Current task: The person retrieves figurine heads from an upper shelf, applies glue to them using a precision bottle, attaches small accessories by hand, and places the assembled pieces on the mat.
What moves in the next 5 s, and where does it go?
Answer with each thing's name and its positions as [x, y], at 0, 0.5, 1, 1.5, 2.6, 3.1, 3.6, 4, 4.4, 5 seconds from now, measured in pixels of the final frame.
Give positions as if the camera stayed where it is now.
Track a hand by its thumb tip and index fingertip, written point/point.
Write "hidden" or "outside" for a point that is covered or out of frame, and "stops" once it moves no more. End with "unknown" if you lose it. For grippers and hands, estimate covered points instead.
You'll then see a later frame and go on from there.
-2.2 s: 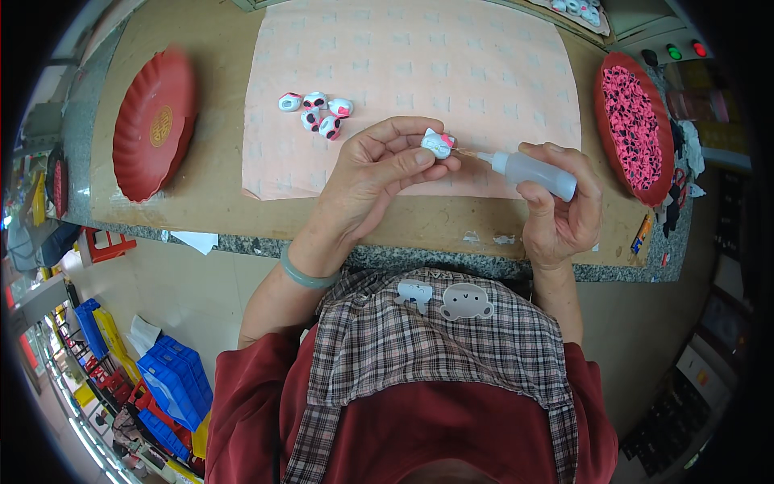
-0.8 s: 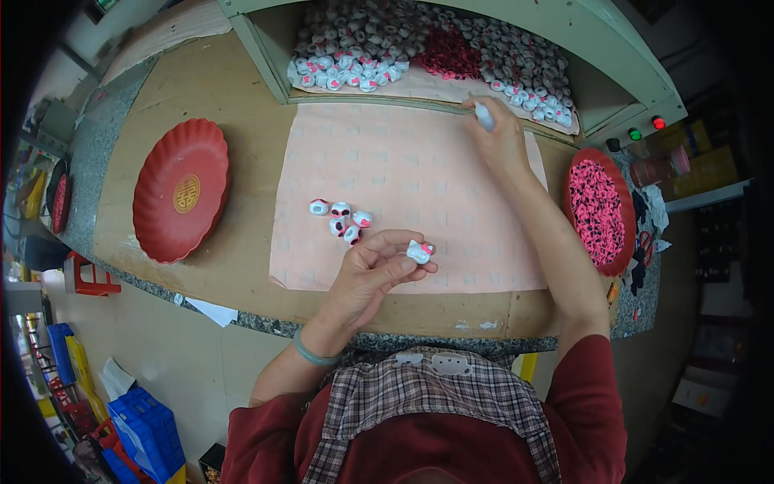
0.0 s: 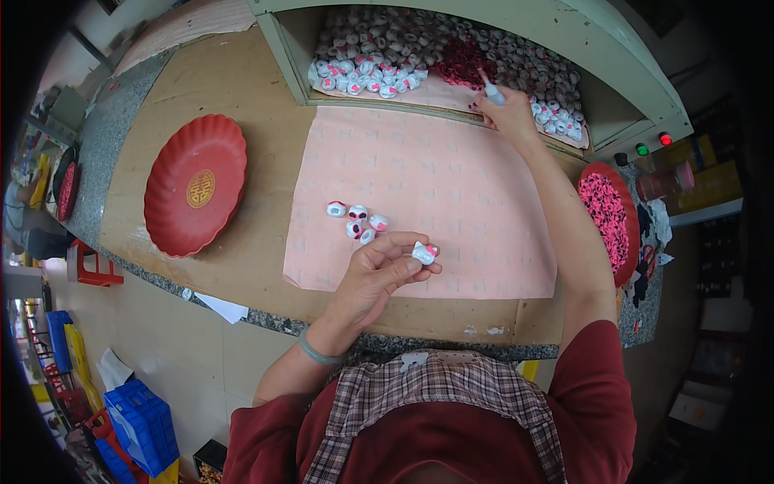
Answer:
translucent needle-tip glue bottle: [493, 93] [514, 222] [517, 252] [503, 269] [494, 271] [489, 268] [489, 268] [489, 267] [496, 264] [497, 262]
white cat figurine head with pink bow: [424, 253] [448, 248] [455, 254] [456, 260] stops
miniature pink and black sunglasses: [474, 105] [474, 228] [474, 242] [458, 266] hidden hidden hidden hidden [455, 268] [456, 270]
left hand: [417, 260]/[426, 240] [440, 255]/[449, 228] [448, 263]/[457, 238] [450, 269]/[457, 241] [446, 274]/[453, 249] [449, 268]/[453, 248] [449, 267]/[452, 248] unknown
right hand: [476, 100]/[480, 101] [486, 219]/[482, 218] [483, 250]/[482, 243] [469, 268]/[472, 263] [462, 271]/[475, 252] [457, 267]/[465, 255] unknown

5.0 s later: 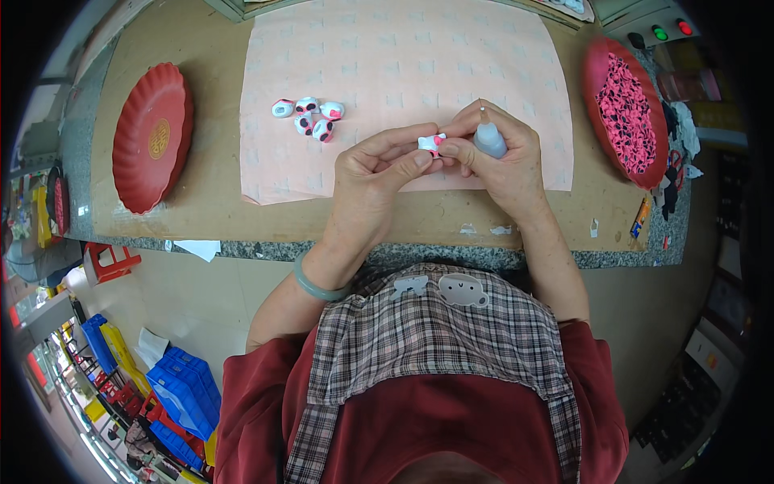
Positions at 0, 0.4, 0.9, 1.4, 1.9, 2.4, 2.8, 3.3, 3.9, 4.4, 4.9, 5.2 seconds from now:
translucent needle-tip glue bottle: [490, 139] [486, 143] [491, 138] [479, 143] [519, 118] [518, 126] [515, 125] [509, 123] [497, 133] [507, 130] [534, 128] [563, 136]
white cat figurine head with pink bow: [432, 145] [430, 145] [433, 144] [434, 149] [444, 152] [426, 145] [397, 147] [289, 134] [281, 134] stops
miniature pink and black sunglasses: [435, 154] [436, 153] [437, 152] [442, 156] [447, 161] [422, 148] [406, 155] hidden hidden hidden hidden hidden
white cat figurine head with pink bow: hidden hidden hidden hidden hidden hidden hidden hidden outside outside [438, 88] [443, 127]
left hand: [425, 154]/[430, 126] [424, 153]/[431, 130] [427, 155]/[433, 126] [430, 160]/[431, 129] [438, 162]/[445, 130] [404, 144]/[427, 124] [385, 149]/[396, 124] [280, 143]/[277, 128] outside outside [408, 79]/[441, 59] [416, 115]/[443, 97]
right hand: [445, 145]/[449, 137] [441, 147]/[447, 138] [447, 141]/[451, 136] [444, 144]/[456, 138] [480, 113]/[479, 111] [479, 118]/[477, 106] [476, 119]/[475, 110] [474, 118]/[473, 110] [464, 128]/[462, 120] [478, 124]/[475, 110] [539, 126]/[536, 101] [568, 136]/[573, 108]

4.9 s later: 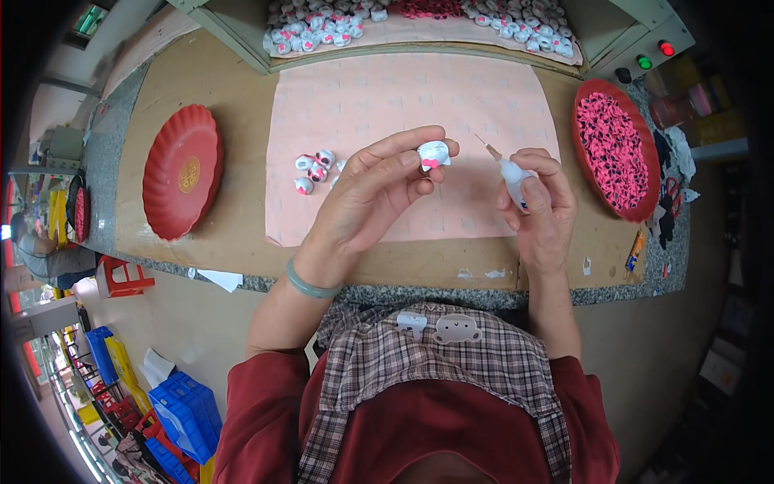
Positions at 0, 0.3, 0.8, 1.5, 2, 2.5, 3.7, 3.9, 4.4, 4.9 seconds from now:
translucent needle-tip glue bottle: [516, 183] [541, 188] [540, 190] [539, 210] [535, 212] [532, 213] [523, 214] [524, 214] [522, 221] [519, 219]
white cat figurine head with pink bow: [433, 155] [438, 188] [442, 193] [446, 192] [443, 190] [442, 191] [443, 195] [443, 196] [439, 191] [436, 188]
left hand: [407, 149]/[437, 128] [415, 179]/[439, 160] [426, 191]/[444, 173] [432, 196]/[447, 174] [430, 195]/[443, 173] [429, 197]/[443, 175] [430, 197]/[446, 175] [429, 198]/[445, 177] [425, 195]/[439, 174] [423, 194]/[436, 169]
right hand: [520, 180]/[519, 158] [544, 188]/[551, 161] [547, 188]/[549, 152] [533, 220]/[558, 167] [523, 222]/[556, 172] [515, 222]/[550, 173] [502, 226]/[537, 178] [503, 225]/[540, 179] [498, 233]/[540, 189] [496, 230]/[536, 187]

